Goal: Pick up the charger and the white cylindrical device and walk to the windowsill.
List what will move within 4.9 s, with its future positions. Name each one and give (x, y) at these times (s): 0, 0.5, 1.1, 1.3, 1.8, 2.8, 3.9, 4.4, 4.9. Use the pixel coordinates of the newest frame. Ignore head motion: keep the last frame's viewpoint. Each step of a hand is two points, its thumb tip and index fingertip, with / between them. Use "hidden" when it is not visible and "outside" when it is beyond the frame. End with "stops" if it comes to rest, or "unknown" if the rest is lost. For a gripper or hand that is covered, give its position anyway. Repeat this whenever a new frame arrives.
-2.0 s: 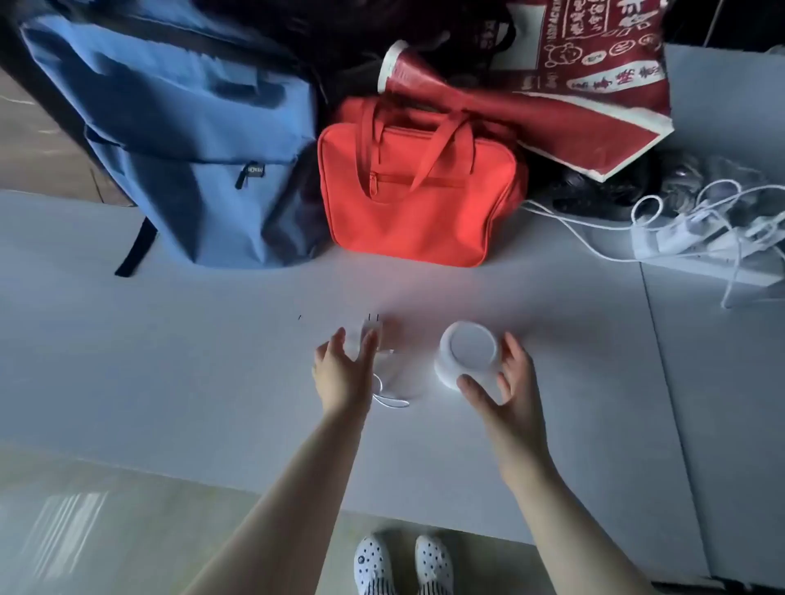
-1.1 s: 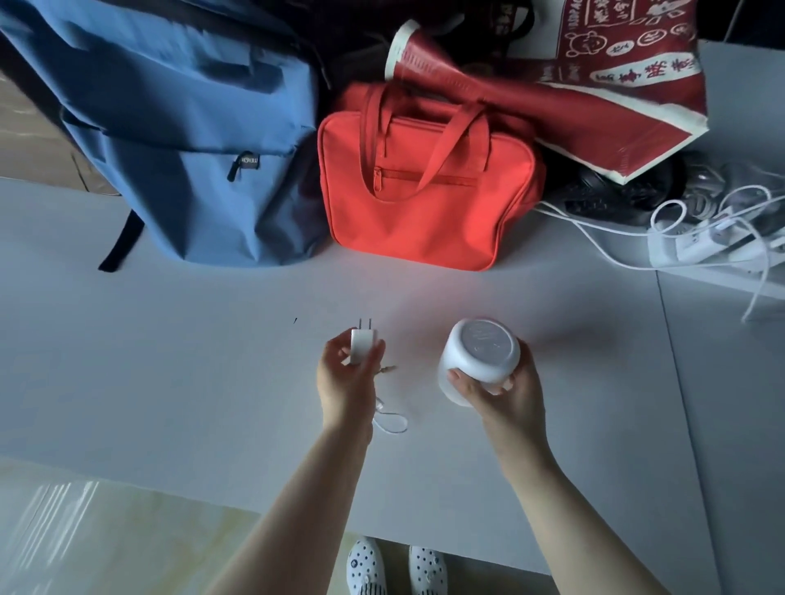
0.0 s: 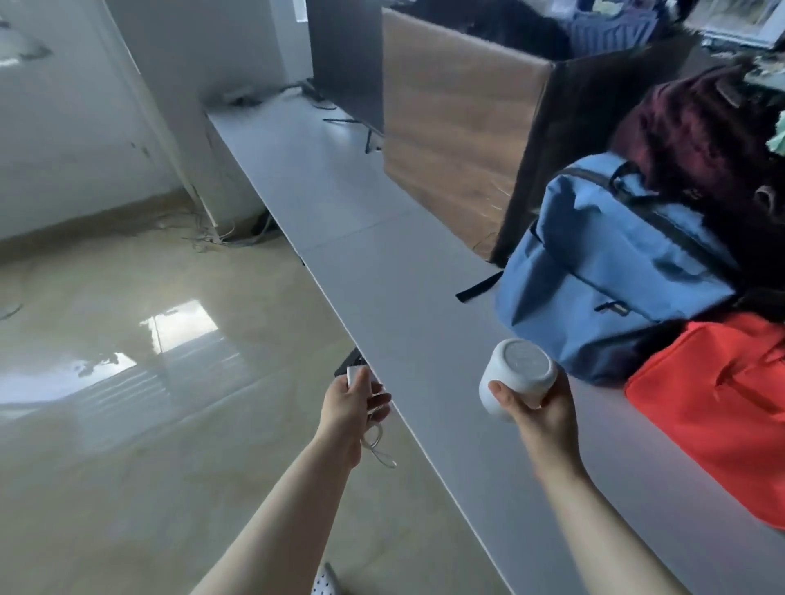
white charger with cable: (358, 380) (222, 287) (151, 214) (125, 190) (77, 157) outside outside outside outside
white cylindrical device: (516, 378) (329, 258) (234, 177) (201, 150) (142, 117) (50, 68) outside outside outside
left hand: (365, 371)/(378, 384) (229, 277)/(241, 289) (154, 204)/(169, 219) (126, 181)/(139, 193) (78, 150)/(92, 162) outside outside outside outside
right hand: (493, 387)/(522, 357) (306, 265)/(343, 243) (213, 178)/(244, 171) (182, 154)/(210, 147) (126, 120)/(151, 114) (40, 74)/(52, 61) outside outside outside

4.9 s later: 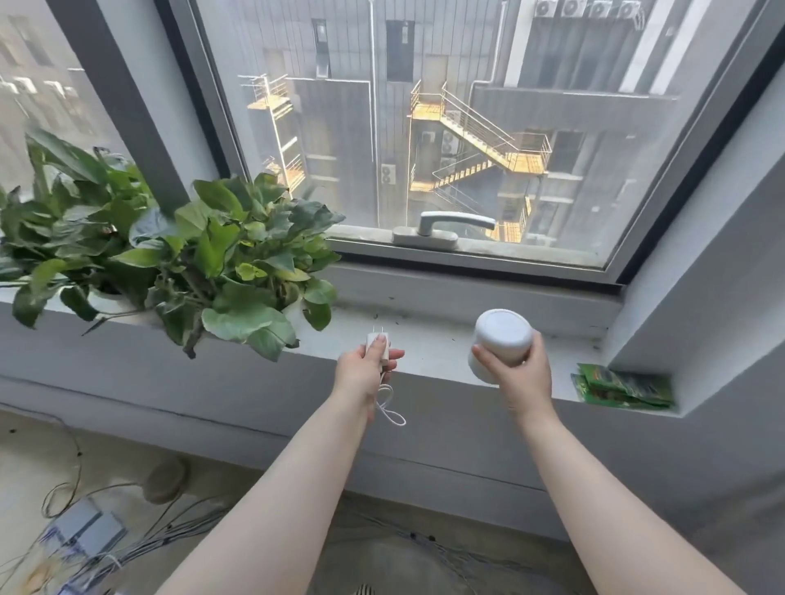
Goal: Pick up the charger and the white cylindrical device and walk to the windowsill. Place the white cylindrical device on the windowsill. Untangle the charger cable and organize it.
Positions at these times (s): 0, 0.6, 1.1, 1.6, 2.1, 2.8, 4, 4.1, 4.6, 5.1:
white charger with cable: (379, 347) (385, 315) (386, 312) (386, 312) (387, 309) (393, 314) (382, 314) stops
white cylindrical device: (499, 345) (478, 322) stops
left hand: (379, 337)/(392, 348) (386, 306)/(396, 317) (389, 302)/(399, 312) (389, 301)/(398, 313) (389, 298)/(399, 309) (394, 303)/(411, 314) (392, 308)/(397, 311) (406, 319)/(400, 313) stops
right hand: (473, 348)/(507, 326) (459, 332)/(491, 315) (457, 339)/(489, 321) (457, 337)/(490, 322) (460, 341)/(511, 317) (406, 336)/(395, 330) (409, 347)/(411, 343) (409, 343)/(413, 340) (405, 338)/(417, 336) (404, 334)/(412, 336)

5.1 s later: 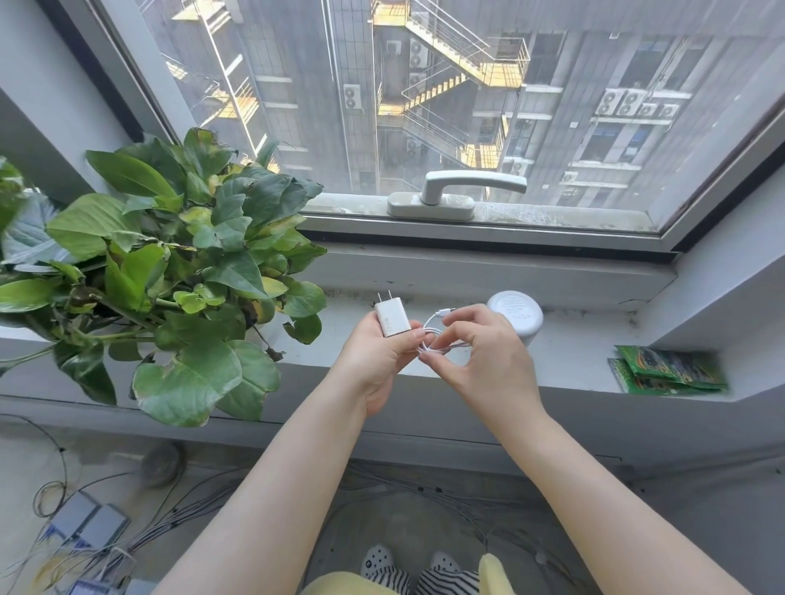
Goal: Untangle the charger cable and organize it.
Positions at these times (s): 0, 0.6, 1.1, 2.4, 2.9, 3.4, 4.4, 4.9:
white charger with cable: (391, 317) (391, 319) (384, 318) (410, 322) (400, 321) (410, 322) (358, 309) (394, 308)
left hand: (425, 334)/(416, 320) (421, 336)/(404, 319) (415, 329)/(405, 317) (449, 334)/(446, 329) (431, 325)/(439, 334) (443, 338)/(445, 332) (386, 312)/(383, 319) (426, 311)/(424, 322)
right hand: (421, 351)/(433, 352) (430, 344)/(426, 345) (461, 360)/(477, 366) (445, 344)/(440, 340) (442, 336)/(441, 344) (455, 351)/(444, 338) (539, 357)/(523, 369) (453, 353)/(436, 350)

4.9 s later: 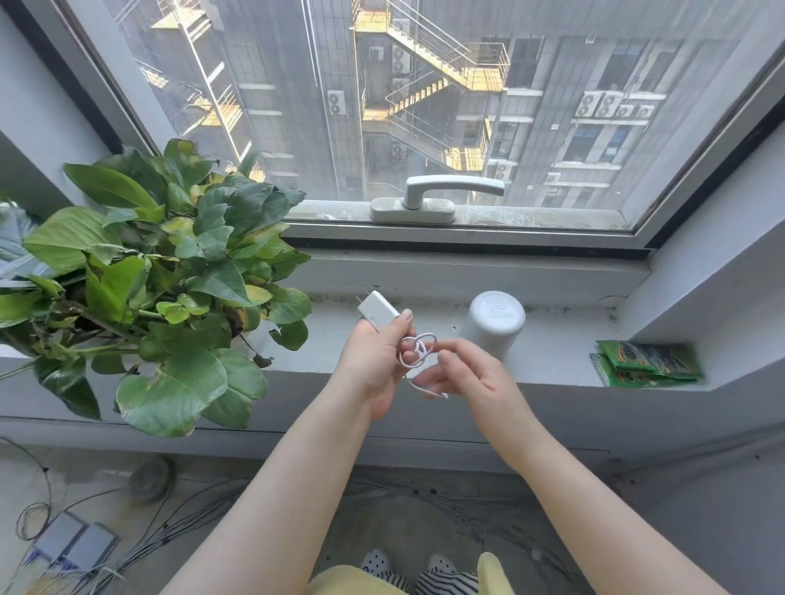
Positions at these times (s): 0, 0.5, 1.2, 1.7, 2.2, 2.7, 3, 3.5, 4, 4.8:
white charger with cable: (379, 312) (378, 316) (356, 312) (350, 315) (356, 310) (359, 300) (350, 296) (361, 297) (379, 325) (386, 330)
left hand: (410, 313)/(408, 324) (416, 337)/(406, 324) (387, 321)/(376, 313) (381, 328)/(374, 321) (387, 309)/(396, 317) (387, 307)/(384, 311) (380, 300)/(380, 305) (391, 293)/(401, 303) (401, 338)/(382, 311) (391, 342)/(392, 297)
right hand: (437, 353)/(421, 351) (442, 326)/(444, 341) (472, 316)/(470, 347) (463, 309)/(450, 326) (439, 368)/(433, 380) (406, 336)/(403, 332) (397, 314)/(398, 319) (412, 316)/(404, 316) (428, 354)/(424, 346) (414, 350)/(420, 354)

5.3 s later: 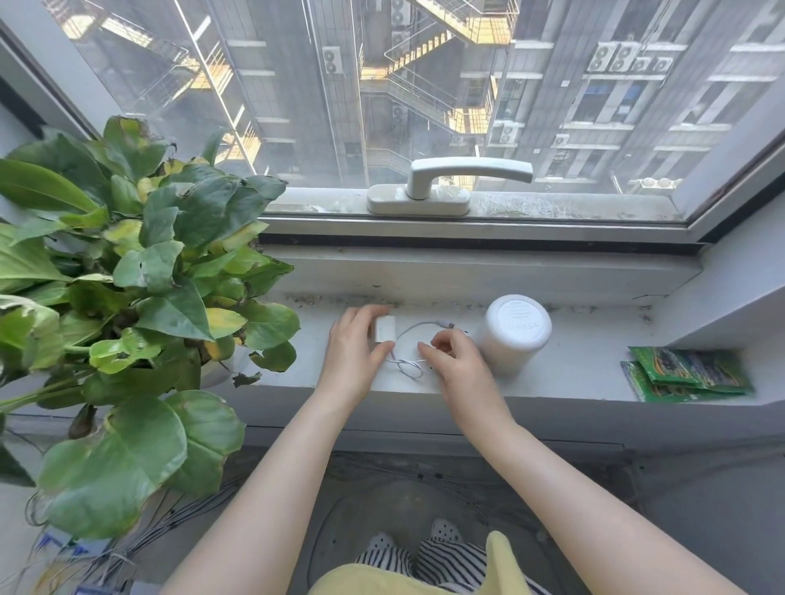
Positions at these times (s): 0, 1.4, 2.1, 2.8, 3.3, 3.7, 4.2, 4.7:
white charger with cable: (385, 329) (375, 346) (388, 345) (373, 347) (383, 360) (376, 380) (374, 389) (358, 350)
left hand: (389, 343)/(386, 312) (358, 305)/(373, 319) (395, 317)/(377, 341) (386, 311)/(370, 346) (408, 330)/(399, 345) (415, 351)/(398, 346) (415, 358)/(405, 353) (384, 342)/(377, 326)
right hand: (414, 354)/(423, 360) (396, 323)/(395, 335) (420, 302)/(421, 313) (468, 271)/(429, 246) (499, 238)/(485, 221) (478, 253)/(454, 234) (476, 255)/(458, 232) (484, 250)/(451, 231)

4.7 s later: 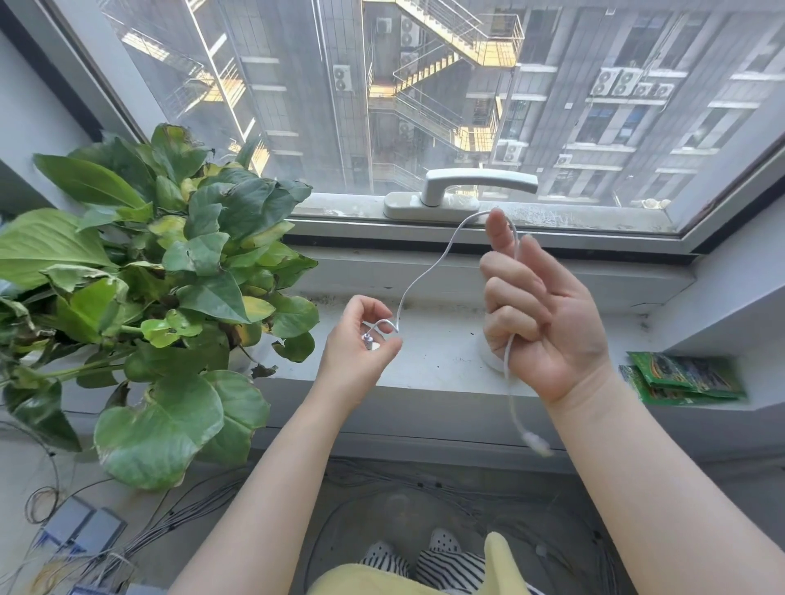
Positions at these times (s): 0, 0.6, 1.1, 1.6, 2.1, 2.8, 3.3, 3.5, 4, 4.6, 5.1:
white charger with cable: (375, 340) (399, 315) (420, 306) (423, 326) (388, 323) (381, 313) (392, 312) (390, 303) (408, 317) (397, 322) (399, 321)
left hand: (397, 336)/(391, 321) (403, 324)/(437, 301) (434, 324)/(445, 317) (415, 325)/(439, 329) (405, 313)/(377, 329) (393, 320)/(406, 311) (390, 332)/(404, 328) (394, 321)/(405, 318) (406, 341)/(412, 329) (403, 341)/(380, 329) (407, 349)/(402, 347)
right hand: (494, 249)/(465, 231) (449, 284)/(435, 287) (447, 284)/(435, 277) (409, 333)/(397, 326) (462, 221)/(435, 245) (435, 330)/(429, 365) (445, 347)/(452, 375) (438, 345)/(448, 366) (442, 356)/(443, 357) (432, 361)/(432, 355) (420, 350)/(432, 363)

